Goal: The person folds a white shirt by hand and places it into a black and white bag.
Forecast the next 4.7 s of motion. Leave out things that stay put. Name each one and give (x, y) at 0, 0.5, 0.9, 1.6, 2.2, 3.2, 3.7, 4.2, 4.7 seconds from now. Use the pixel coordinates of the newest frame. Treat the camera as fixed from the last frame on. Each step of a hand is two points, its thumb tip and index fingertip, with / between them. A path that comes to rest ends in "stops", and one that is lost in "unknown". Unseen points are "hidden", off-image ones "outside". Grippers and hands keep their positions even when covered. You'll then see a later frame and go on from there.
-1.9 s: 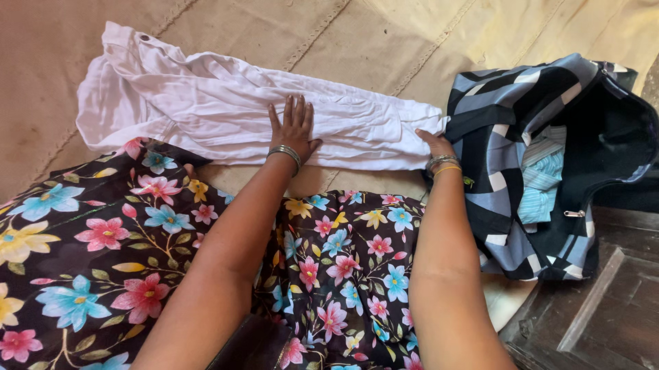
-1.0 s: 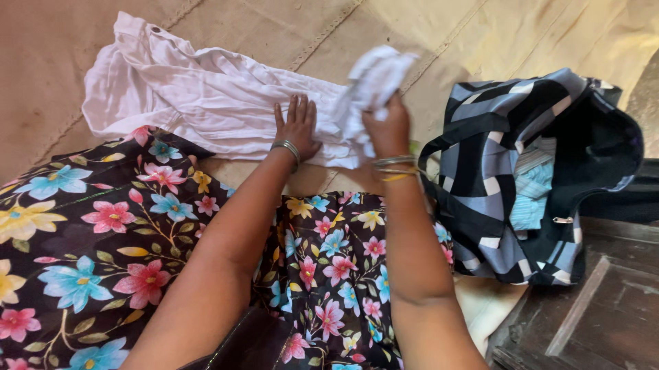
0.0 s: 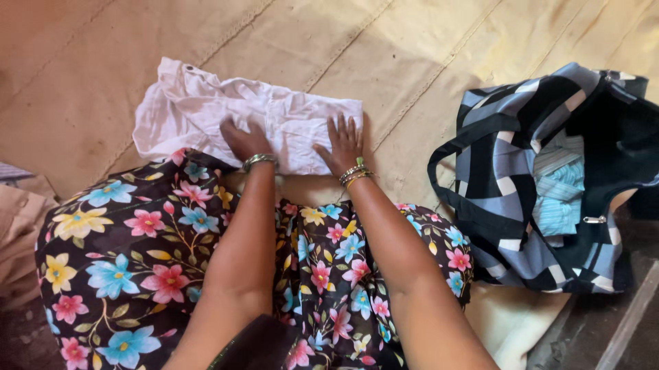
white shirt: (250, 121) (250, 120) (256, 127) (269, 132) (268, 127) (276, 138) stops
left hand: (252, 120)/(234, 117) (310, 131)/(294, 103) (314, 140)/(297, 111) (321, 146)/(310, 121) (316, 141)/(309, 117) (358, 142)/(353, 120) (307, 135)/(297, 111) stops
right hand: (314, 150)/(329, 117) (326, 137)/(338, 111) (342, 142)/(370, 119) (328, 143)/(343, 124) (325, 128)/(347, 109) (372, 127)/(390, 115) (369, 131)/(388, 119) (321, 134)/(338, 115) (373, 123)/(398, 121)

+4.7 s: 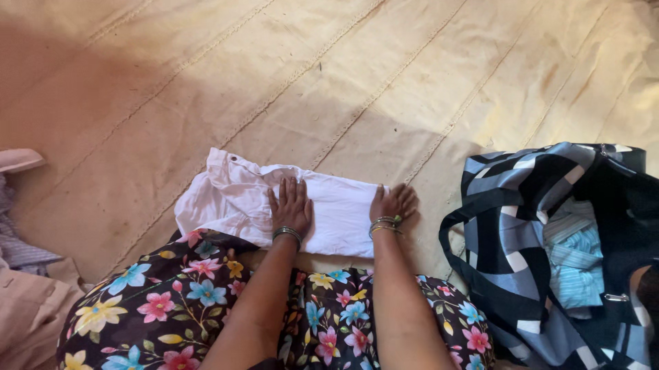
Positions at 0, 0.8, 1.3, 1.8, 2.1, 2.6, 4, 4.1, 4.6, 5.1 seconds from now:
white shirt: (278, 208) (283, 202) (282, 202) (285, 201) (288, 197) (291, 198) (351, 202) (354, 202) (350, 194) (344, 202)
left hand: (310, 202)/(301, 181) (307, 198)/(297, 177) (305, 196)/(295, 174) (306, 201)/(289, 183) (265, 215)/(241, 228) (278, 215)/(253, 228) (363, 251)/(361, 216) (368, 250)/(361, 214) (322, 193)/(305, 193) (350, 242)/(342, 233)
right hand: (375, 186)/(400, 182) (338, 178)/(360, 162) (341, 175)/(364, 160) (311, 206)/(313, 183) (304, 219)/(314, 191) (292, 212)/(308, 184) (459, 199)/(443, 188) (461, 205)/(449, 195) (374, 213)/(376, 213) (423, 183)/(416, 172)

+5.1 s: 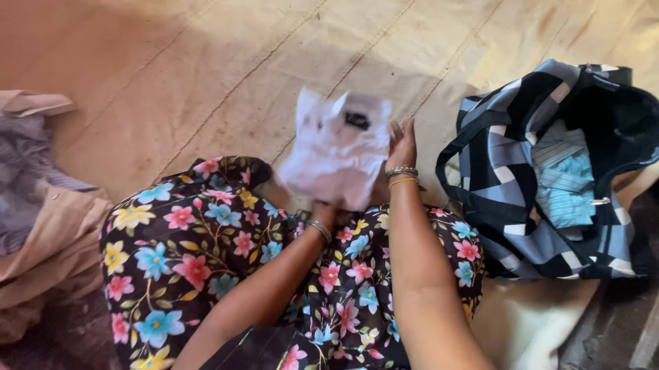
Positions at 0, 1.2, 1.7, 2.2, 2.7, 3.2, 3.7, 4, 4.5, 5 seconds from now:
white shirt: (336, 149) (331, 165) (332, 167) (331, 167) (333, 164) (332, 164) (332, 166) (331, 166) (332, 164) (324, 156)
left hand: (342, 185)/(335, 179) (300, 125)/(297, 124) (333, 158)/(332, 146) (331, 165)/(331, 152) (330, 164)/(334, 152) (334, 151)/(323, 145) (329, 145)/(325, 145) (328, 159)/(325, 154) (317, 124)/(317, 118) (332, 165)/(333, 157)
right hand: (408, 125)/(403, 119) (376, 138)/(377, 140) (369, 147)/(374, 135) (360, 148)/(362, 137) (365, 149)/(372, 140) (371, 141)/(373, 141) (371, 140)/(373, 140) (370, 140)/(372, 140) (373, 141)/(377, 136) (348, 154)/(346, 143)

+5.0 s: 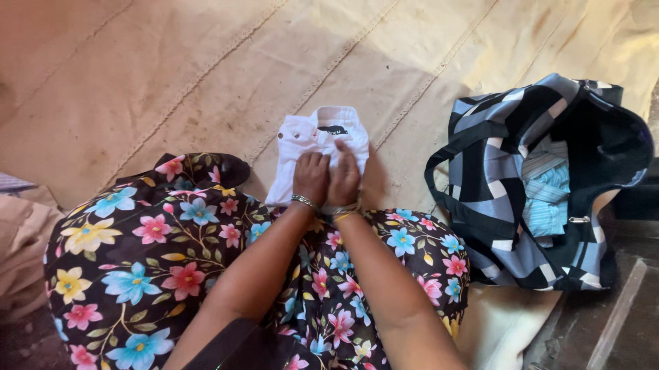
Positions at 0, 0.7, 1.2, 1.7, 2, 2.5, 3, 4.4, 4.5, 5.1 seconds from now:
left hand: (326, 166)/(327, 158) (327, 162)/(307, 131) (320, 155)/(298, 125) (296, 166)/(261, 152) (331, 176)/(318, 150) (325, 182)/(321, 155) (332, 189)/(284, 157) (313, 162)/(308, 138) (317, 163)/(306, 136) (322, 167)/(304, 140)
right hand: (345, 157)/(343, 145) (330, 145)/(353, 132) (332, 143)/(354, 129) (343, 169)/(370, 166) (365, 167)/(382, 154) (321, 173)/(343, 155) (341, 161)/(362, 145) (318, 150)/(344, 138) (323, 145)/(349, 133) (325, 154)/(354, 143)

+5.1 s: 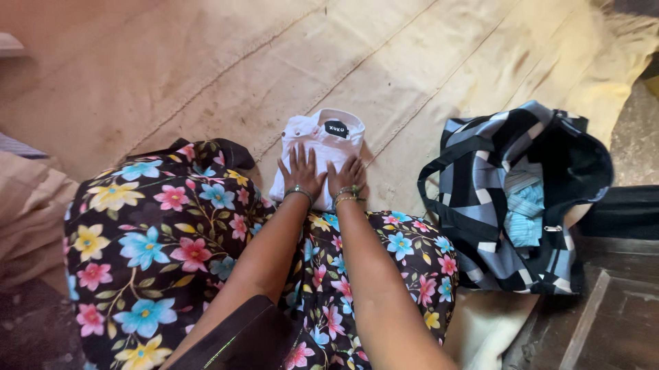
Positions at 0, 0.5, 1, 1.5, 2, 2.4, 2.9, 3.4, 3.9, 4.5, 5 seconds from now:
left hand: (326, 173)/(311, 147) (320, 194)/(310, 172) (324, 182)/(312, 160) (326, 175)/(308, 150) (326, 193)/(311, 166) (324, 198)/(314, 173) (323, 191)/(322, 171) (322, 189)/(322, 167) (323, 197)/(316, 172) (322, 194)/(329, 171) (320, 195)/(326, 168)
right hand: (328, 162)/(356, 155) (319, 193)/(345, 175) (322, 180)/(349, 168) (324, 169)/(354, 156) (326, 188)/(349, 170) (325, 196)/(346, 176) (324, 190)/(336, 167) (322, 184)/(336, 162) (321, 196)/(340, 172) (325, 199)/(333, 169) (321, 207)/(330, 165)

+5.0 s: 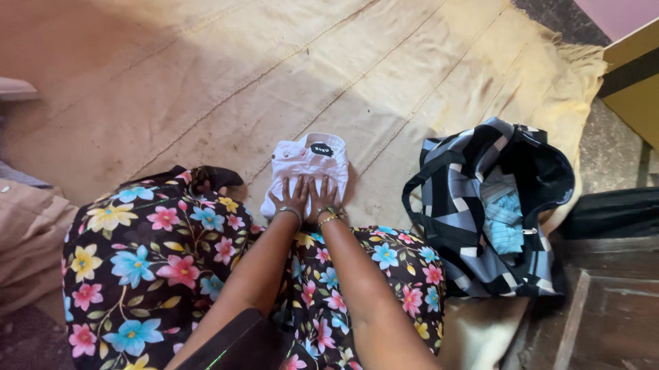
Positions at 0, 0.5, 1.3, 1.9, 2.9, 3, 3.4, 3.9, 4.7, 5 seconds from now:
left hand: (302, 209)/(307, 182) (293, 209)/(287, 187) (303, 207)/(307, 183) (303, 204)/(307, 181) (304, 216)/(303, 197) (305, 214)/(305, 196) (307, 203)/(305, 184) (307, 203)/(303, 182) (305, 226)/(292, 199) (304, 214)/(293, 193)
right hand: (305, 221)/(311, 179) (304, 233)/(333, 192) (306, 214)/(312, 184) (304, 216)/(310, 180) (309, 223)/(310, 199) (310, 220)/(311, 196) (311, 208)/(314, 185) (307, 206)/(317, 182) (305, 228)/(319, 200) (306, 215)/(319, 193)

